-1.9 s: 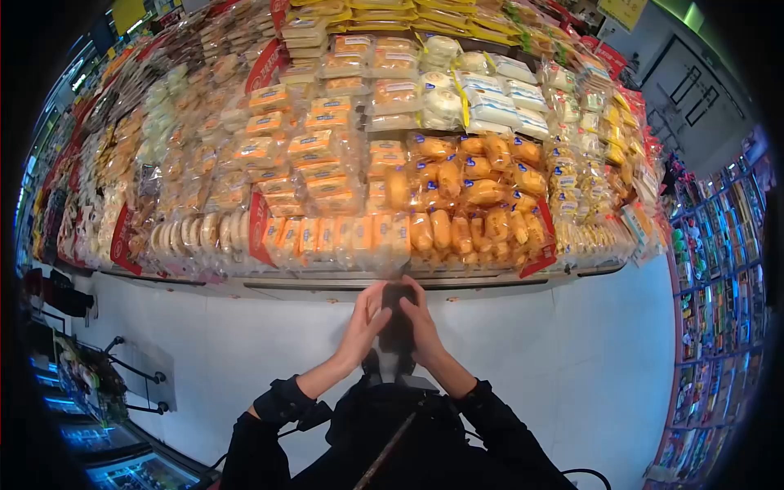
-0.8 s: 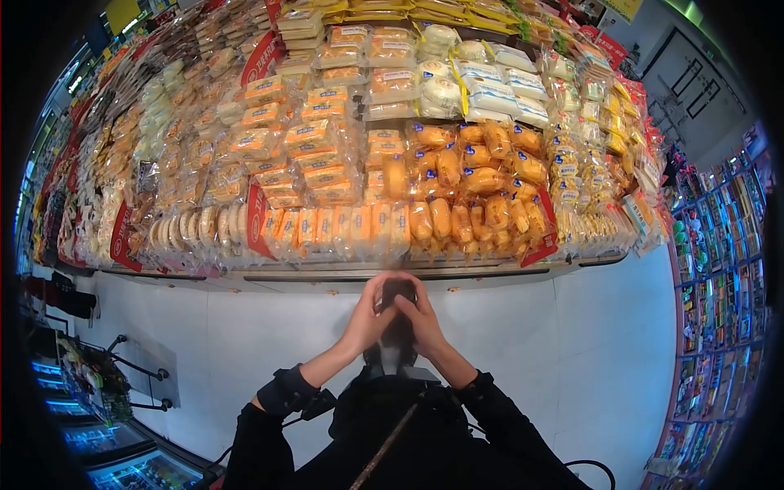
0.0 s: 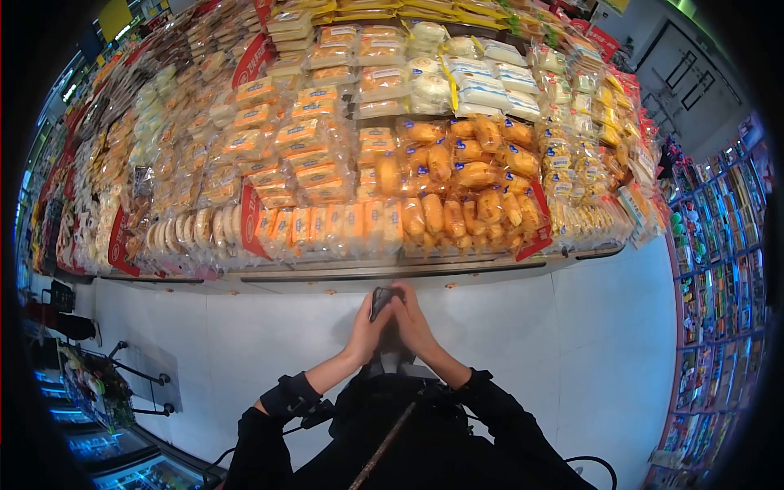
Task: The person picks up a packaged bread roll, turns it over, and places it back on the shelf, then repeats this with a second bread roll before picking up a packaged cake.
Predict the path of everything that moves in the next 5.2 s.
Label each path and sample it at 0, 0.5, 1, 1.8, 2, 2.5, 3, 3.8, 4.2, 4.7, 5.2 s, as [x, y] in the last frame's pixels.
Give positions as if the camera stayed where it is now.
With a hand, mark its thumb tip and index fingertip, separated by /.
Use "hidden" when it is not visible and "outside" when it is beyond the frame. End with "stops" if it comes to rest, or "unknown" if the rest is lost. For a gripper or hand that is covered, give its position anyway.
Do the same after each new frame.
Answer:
small black handheld device: [383, 301] [327, 394] hidden hidden hidden hidden hidden hidden hidden hidden hidden
left hand: [390, 308]/[389, 292] [334, 387]/[328, 378] [346, 430]/[343, 421] [356, 439]/[358, 430] [352, 441]/[355, 432] [350, 433]/[352, 425] [347, 439]/[349, 430] [351, 441]/[353, 430] [350, 439]/[351, 428] [352, 423]/[359, 414] [398, 356]/[399, 351]
right hand: [394, 300]/[393, 287] [400, 343]/[396, 342] [413, 343]/[408, 343] [412, 340]/[407, 341] [411, 340]/[407, 341] [411, 333]/[407, 334] [412, 334]/[407, 333] [412, 334]/[407, 334] [413, 335]/[409, 336] [448, 368]/[445, 367] [454, 378]/[453, 378]

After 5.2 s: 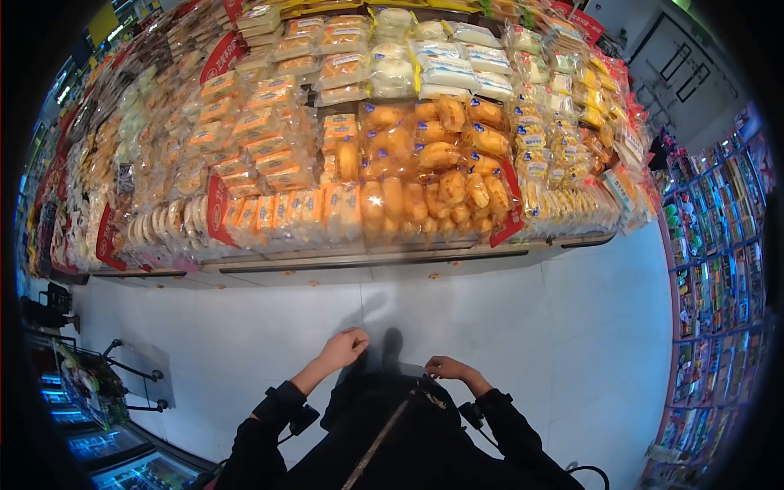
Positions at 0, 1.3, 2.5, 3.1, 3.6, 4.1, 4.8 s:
packaged golden bread roll: [439, 156] [439, 156] [392, 150] [403, 150] [410, 160] [403, 160] [402, 162]
left hand: [364, 345]/[365, 340] [312, 193]/[320, 191] [341, 104]/[349, 98] [363, 93]/[372, 82] [378, 88]/[384, 97] [377, 93]/[384, 93] [377, 98]/[385, 101]
right hand: [427, 369]/[427, 370] [418, 159]/[428, 153] [401, 93]/[401, 91] [424, 85]/[414, 75] [439, 87]/[428, 92] [430, 89]/[424, 89] [429, 93]/[427, 98]

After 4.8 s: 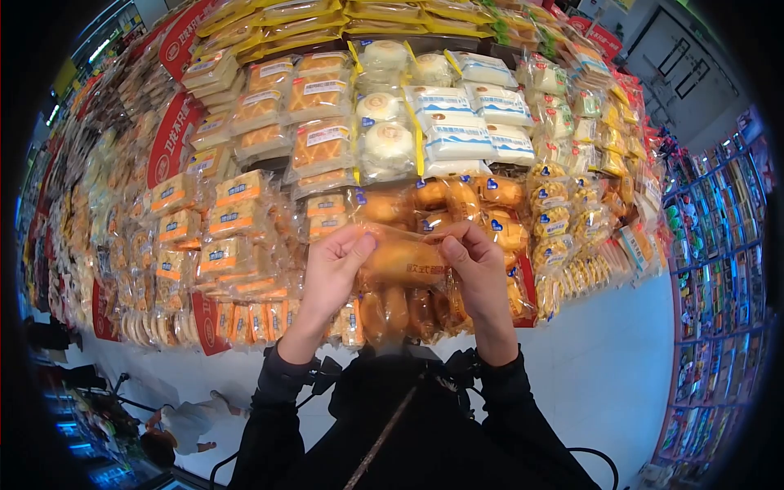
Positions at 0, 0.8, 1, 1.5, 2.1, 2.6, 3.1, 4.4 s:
packaged golden bread roll: [404, 262] [415, 265] [415, 272] [419, 296] [433, 307] [530, 295] [536, 278] [543, 285]
left hand: [371, 240]/[381, 233] [385, 267]/[384, 236] [397, 290]/[394, 248] [392, 310]/[392, 273] [398, 316]/[407, 281] [405, 292]/[410, 269] [411, 292]/[417, 271] [469, 269]/[468, 245]
right hand: [443, 239]/[440, 240] [451, 249]/[438, 241] [450, 262]/[440, 253] [433, 321]/[438, 278] [447, 323]/[450, 295] [532, 309]/[549, 299] [533, 290]/[552, 283] [540, 288]/[552, 274]

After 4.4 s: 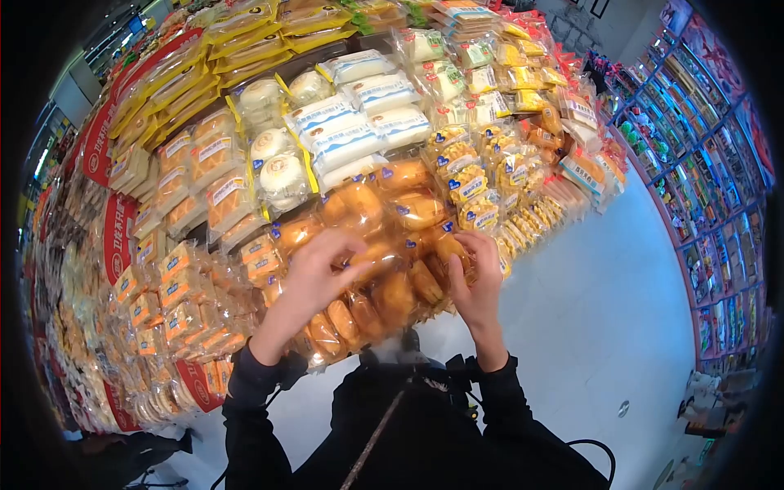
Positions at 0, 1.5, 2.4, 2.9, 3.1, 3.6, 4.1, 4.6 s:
packaged golden bread roll: [454, 254] [429, 252] [429, 252] [429, 252] [429, 252] [429, 252] [429, 252] hidden
packaged golden bread roll: [371, 260] [343, 262] [336, 262] [337, 265] [337, 266] [332, 259] [357, 252] [350, 256]
left hand: [365, 265]/[357, 243] [314, 286]/[314, 242] [306, 252]/[305, 234] [303, 255]/[300, 246] [300, 254]/[296, 245] [302, 250]/[303, 239] [320, 268]/[294, 216] [328, 275]/[320, 237]
right hand: [455, 257]/[461, 238] [382, 262]/[371, 234] [366, 248]/[353, 231] [372, 249]/[359, 235] [374, 247]/[359, 236] [358, 273]/[349, 241] [363, 262]/[377, 214] [399, 248]/[392, 214]

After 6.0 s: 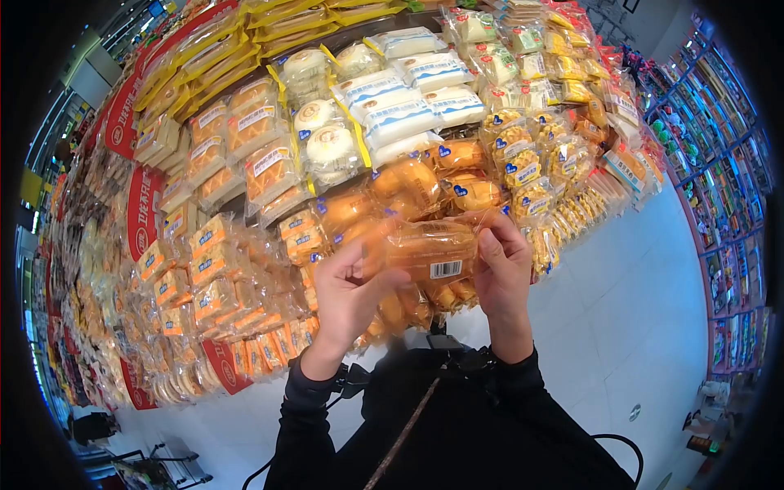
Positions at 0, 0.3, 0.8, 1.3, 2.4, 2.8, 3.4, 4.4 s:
left hand: [404, 276]/[392, 219] [408, 285]/[398, 223] [402, 272]/[400, 221] [399, 264]/[397, 219] [387, 270]/[385, 226] [398, 287]/[389, 229] [387, 276]/[390, 231] [370, 255]/[400, 246]
right hand: [482, 231]/[469, 212] [491, 236]/[474, 218] [496, 232]/[477, 210] [494, 230]/[472, 209] [486, 234]/[470, 219] [486, 232]/[466, 220] [489, 230]/[474, 217] [492, 250]/[480, 232]

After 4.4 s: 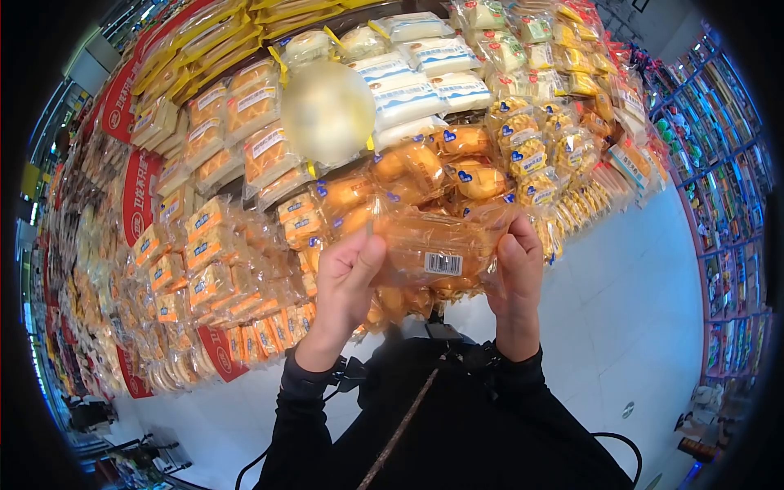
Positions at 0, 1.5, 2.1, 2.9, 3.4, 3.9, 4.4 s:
packaged golden bread roll: [434, 244] [433, 243] [434, 245] [422, 237] [415, 241] [378, 212] [389, 233]
left hand: [373, 239]/[404, 230] [386, 253]/[400, 219] [386, 262]/[402, 226] [374, 245]/[369, 239] [362, 228]/[358, 204] [363, 235]/[345, 196] [368, 252]/[355, 214]
right hand: [501, 238]/[488, 218] [496, 244]/[482, 204] [478, 271]/[474, 218] [470, 245]/[467, 216] [473, 223]/[464, 211] [408, 286]/[395, 266] [421, 253]/[427, 212]

